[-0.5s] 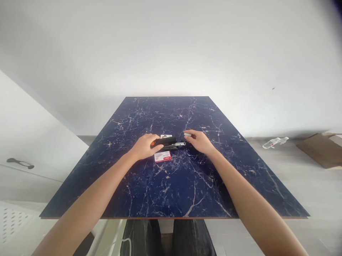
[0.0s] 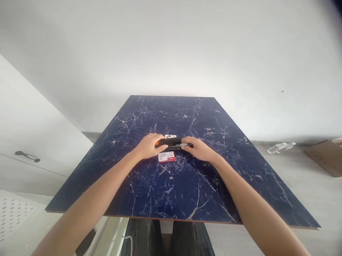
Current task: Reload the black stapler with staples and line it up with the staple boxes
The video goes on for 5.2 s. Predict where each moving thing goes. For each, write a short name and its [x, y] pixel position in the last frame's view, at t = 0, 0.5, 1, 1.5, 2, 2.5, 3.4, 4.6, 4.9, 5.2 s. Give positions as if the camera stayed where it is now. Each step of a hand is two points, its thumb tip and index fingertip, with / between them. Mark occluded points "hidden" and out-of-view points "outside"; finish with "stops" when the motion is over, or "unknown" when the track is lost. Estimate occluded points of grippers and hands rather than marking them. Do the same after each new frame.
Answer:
black stapler with orange button: [169, 143] [169, 143] [169, 143] [169, 144] [178, 143] stops
red and white staple box: [166, 156] [166, 156] [166, 156] [166, 156] [178, 166] [162, 167] [166, 160] [171, 154] stops
left hand: [166, 145]/[164, 142] [166, 147]/[165, 141] [167, 148]/[168, 138] [167, 148]/[169, 138] [180, 160]/[180, 139] [157, 162]/[157, 162] [170, 169]/[173, 149] [157, 144]/[162, 142] [152, 145]/[157, 136] [157, 148]/[159, 138]
right hand: [183, 146]/[179, 144] [188, 147]/[187, 142] [184, 154]/[186, 154] [179, 159]/[182, 160] [188, 145]/[184, 143] [187, 145]/[185, 145] [186, 146]/[185, 146] [185, 148]/[180, 147] stops

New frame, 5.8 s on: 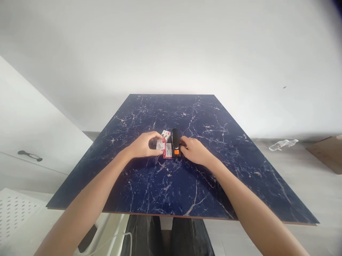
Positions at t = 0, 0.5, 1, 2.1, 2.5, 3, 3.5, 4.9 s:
black stapler with orange button: [176, 142] [176, 141] [177, 142] [176, 142] [194, 132] [241, 126] [243, 127] [240, 130]
red and white staple box: [168, 151] [168, 151] [168, 151] [167, 156] [189, 147] [234, 140] [231, 141] [231, 141]
red and white staple box: [161, 145] [168, 149] [168, 148] [168, 147] [187, 140] [232, 134] stops
small white box with product picture: [166, 135] [165, 132] [165, 134] [167, 136] [185, 130] [229, 127] [225, 127] [225, 127]
left hand: [163, 151]/[164, 141] [169, 158]/[172, 143] [161, 137]/[163, 132] [167, 159]/[168, 134] [189, 150]/[188, 127] [235, 145]/[231, 121] [215, 140]/[210, 121] [170, 144]/[171, 141]
right hand: [183, 145]/[180, 146] [183, 145]/[181, 146] [183, 145]/[181, 146] [181, 140]/[178, 145] [194, 140]/[194, 136] [240, 133]/[240, 126] [245, 128]/[253, 120] [173, 144]/[165, 137]

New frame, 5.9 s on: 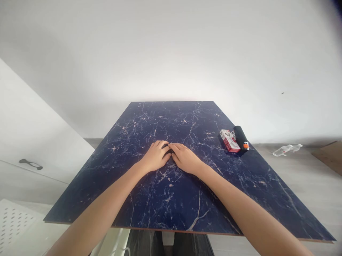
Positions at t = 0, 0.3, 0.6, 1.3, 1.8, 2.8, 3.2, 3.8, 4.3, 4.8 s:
black stapler with orange button: [241, 139] [241, 139] [241, 139] [241, 139] [226, 134] [128, 135] [130, 133] [130, 132] [131, 131] [141, 132]
red and white staple box: [232, 149] [232, 149] [232, 149] [232, 149] [216, 147] hidden hidden hidden hidden [114, 146]
red and white staple box: [232, 144] [232, 144] [232, 144] [232, 144] [216, 140] hidden hidden hidden hidden [117, 140]
small white box with product picture: [226, 134] [226, 134] [226, 134] [226, 134] [213, 131] [123, 130] hidden hidden hidden [122, 131]
left hand: [170, 153]/[172, 150] [170, 153]/[173, 149] [170, 153]/[173, 149] [170, 148]/[172, 139] [168, 146]/[172, 134] [119, 128]/[123, 128] [131, 130]/[128, 126] [131, 130]/[129, 128] [131, 131]/[129, 127] [140, 138]/[146, 131]
right hand: [174, 153]/[167, 146] [174, 153]/[167, 145] [174, 153]/[167, 146] [198, 133]/[196, 121] [220, 138]/[224, 134] [139, 130]/[138, 126] [141, 131]/[138, 128] stops

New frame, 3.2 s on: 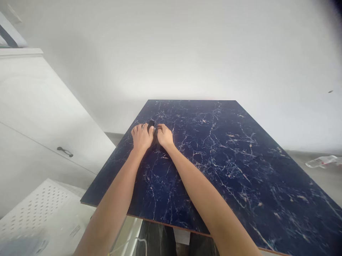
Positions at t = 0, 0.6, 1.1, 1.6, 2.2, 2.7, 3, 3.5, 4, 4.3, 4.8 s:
black stapler with orange button: [151, 130] [151, 129] [152, 129] [162, 130] [165, 131] [165, 131] [166, 129] [166, 132] [164, 132] [159, 130] [151, 128]
left hand: [152, 128]/[148, 124] [152, 128]/[149, 126] [152, 129]/[150, 124] [160, 136]/[166, 129] [168, 136]/[171, 135] [167, 136]/[173, 134] [166, 136]/[174, 133] [166, 136]/[173, 135] [159, 136]/[166, 127] [157, 134]/[160, 123] [152, 130]/[150, 122]

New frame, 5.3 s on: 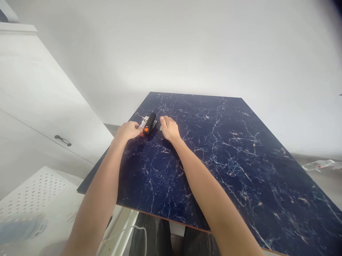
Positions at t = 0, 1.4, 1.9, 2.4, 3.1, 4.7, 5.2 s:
black stapler with orange button: [150, 124] [150, 124] [151, 126] [150, 125] [150, 125] hidden [169, 131]
red and white staple box: [142, 127] [156, 125] [162, 127] [162, 126] [162, 126] [162, 126] [181, 136]
small white box with product picture: [145, 119] [145, 119] [145, 119] [145, 119] [145, 119] hidden [168, 124]
left hand: [144, 129]/[140, 128] [142, 136]/[143, 131] [148, 131]/[139, 118] [206, 150]/[209, 151] [211, 151]/[214, 148] unknown
right hand: [163, 116]/[160, 120] [160, 127]/[158, 124] [168, 121]/[165, 123] [214, 133]/[210, 125] [208, 143]/[200, 136] [200, 149]/[197, 142] [201, 149]/[197, 142]

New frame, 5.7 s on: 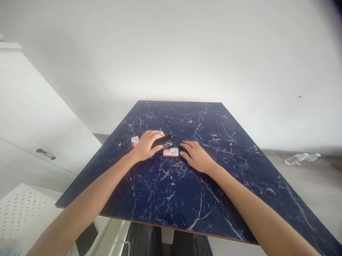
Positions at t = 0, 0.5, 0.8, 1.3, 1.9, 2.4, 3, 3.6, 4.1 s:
black stapler with orange button: [161, 142] [166, 146] [166, 147] [163, 142] [163, 146] [163, 146] [166, 147] stops
red and white staple box: [170, 152] [171, 162] stops
silver strip of staples: hidden hidden hidden [179, 143] [189, 144] [188, 143] [189, 144] [184, 147] [181, 151]
left hand: [162, 144]/[165, 135] [162, 146]/[167, 134] [165, 148]/[167, 136] [163, 145]/[166, 136] [162, 146]/[166, 139] [162, 146]/[166, 138] [165, 149]/[169, 141] stops
right hand: [181, 152]/[178, 145] [179, 155]/[178, 154] [177, 154]/[176, 147] [192, 147]/[190, 145] [189, 146]/[191, 146] [187, 144]/[191, 144] [188, 147]/[186, 142] [184, 147]/[182, 145] [181, 152]/[179, 149]

